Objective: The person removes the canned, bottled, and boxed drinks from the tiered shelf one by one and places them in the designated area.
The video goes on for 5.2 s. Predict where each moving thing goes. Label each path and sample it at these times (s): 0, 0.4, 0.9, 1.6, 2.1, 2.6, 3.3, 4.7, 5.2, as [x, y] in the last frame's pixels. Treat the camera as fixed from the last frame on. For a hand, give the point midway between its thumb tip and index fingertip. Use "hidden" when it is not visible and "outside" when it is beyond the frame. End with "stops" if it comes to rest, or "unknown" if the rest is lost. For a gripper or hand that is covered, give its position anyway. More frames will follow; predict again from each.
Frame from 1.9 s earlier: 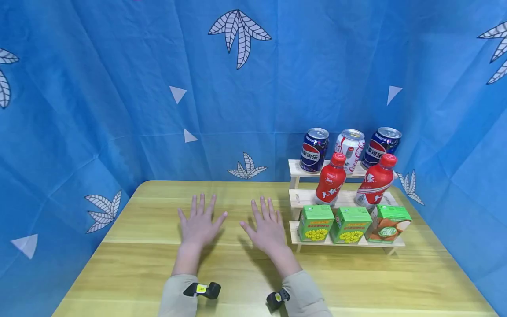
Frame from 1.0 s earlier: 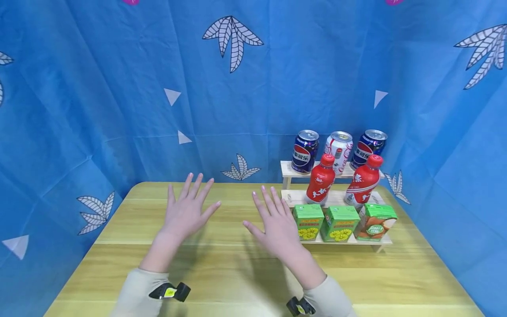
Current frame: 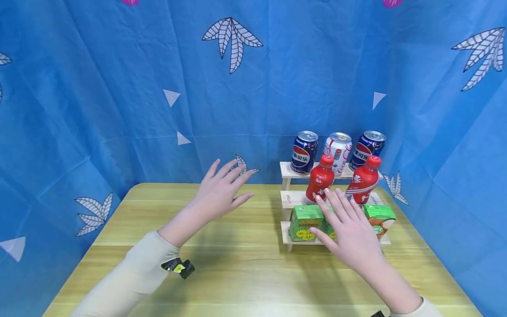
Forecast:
blue Pepsi can: [304, 152] [304, 152] [304, 152] [304, 152] [305, 152] [304, 152] [305, 152] [274, 156] [254, 169]
left hand: [255, 183] [273, 172] [287, 162] [301, 145] [304, 145] [307, 145] [308, 144] [278, 147] [257, 159]
right hand: [315, 212] [350, 213] [391, 217] [393, 238] [383, 247] [380, 246] stops

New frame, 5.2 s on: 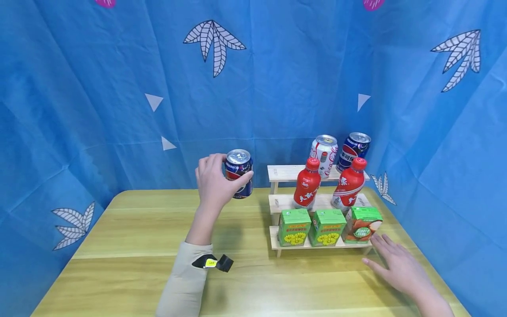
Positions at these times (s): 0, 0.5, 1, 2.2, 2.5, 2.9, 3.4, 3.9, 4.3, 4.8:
blue Pepsi can: [239, 173] [219, 184] [201, 191] [176, 197] [174, 200] [170, 204] [168, 207] [165, 211] stops
left hand: [243, 164] [224, 176] [205, 185] [180, 191] [177, 194] [174, 196] [174, 198] [172, 202] [168, 200] [172, 193]

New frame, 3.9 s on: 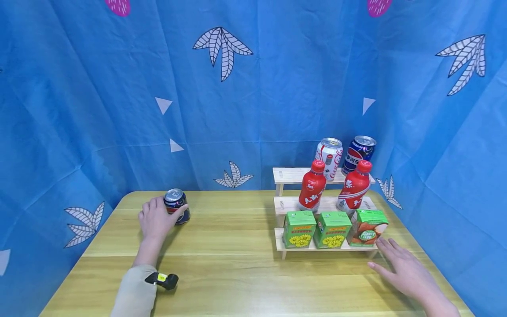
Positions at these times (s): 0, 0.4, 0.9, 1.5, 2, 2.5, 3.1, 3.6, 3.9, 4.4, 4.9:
left hand: [179, 202] [176, 200] [179, 194] [193, 179] [211, 170] [232, 168] [257, 163] [274, 158] [285, 150] [308, 143] [333, 144]

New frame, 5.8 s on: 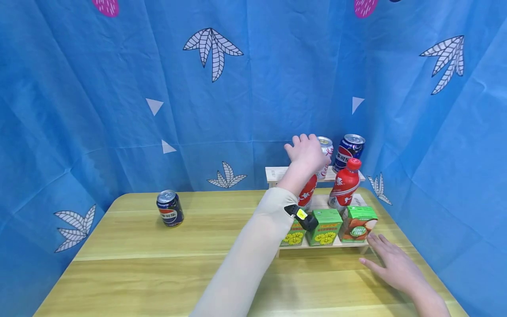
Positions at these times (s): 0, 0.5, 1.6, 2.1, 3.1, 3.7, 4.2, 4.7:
white Coca-Cola can: [322, 157] [323, 157] [322, 147] [313, 139] [289, 141] [272, 154] [256, 165] [239, 178]
left hand: [323, 151] [324, 149] [325, 139] [315, 132] [292, 134] [275, 147] [259, 158] [243, 172]

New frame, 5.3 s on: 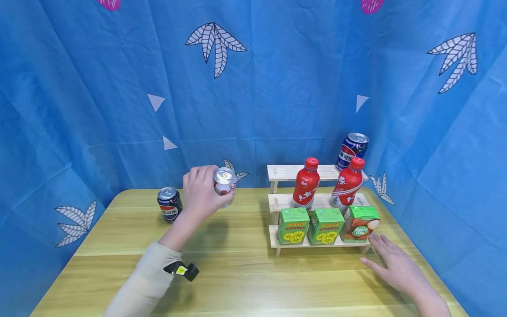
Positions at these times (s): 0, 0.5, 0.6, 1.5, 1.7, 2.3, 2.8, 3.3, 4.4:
white Coca-Cola can: [224, 187] [215, 194] [213, 195] [206, 202] [204, 203] [202, 204] [198, 204] stops
left hand: [228, 179] [219, 188] [217, 190] [210, 196] [209, 197] [207, 198] [201, 196] [201, 197] [205, 180]

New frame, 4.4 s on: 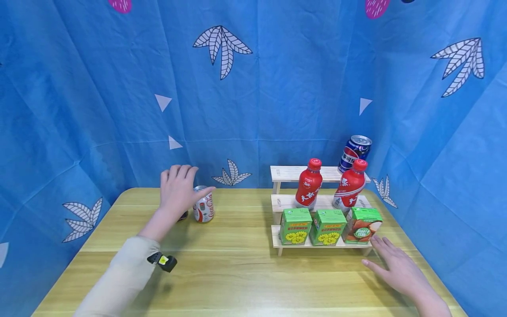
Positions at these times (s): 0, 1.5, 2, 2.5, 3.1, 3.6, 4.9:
left hand: [209, 179] [269, 150] [299, 143] [325, 134] [347, 128] [355, 132] [363, 148]

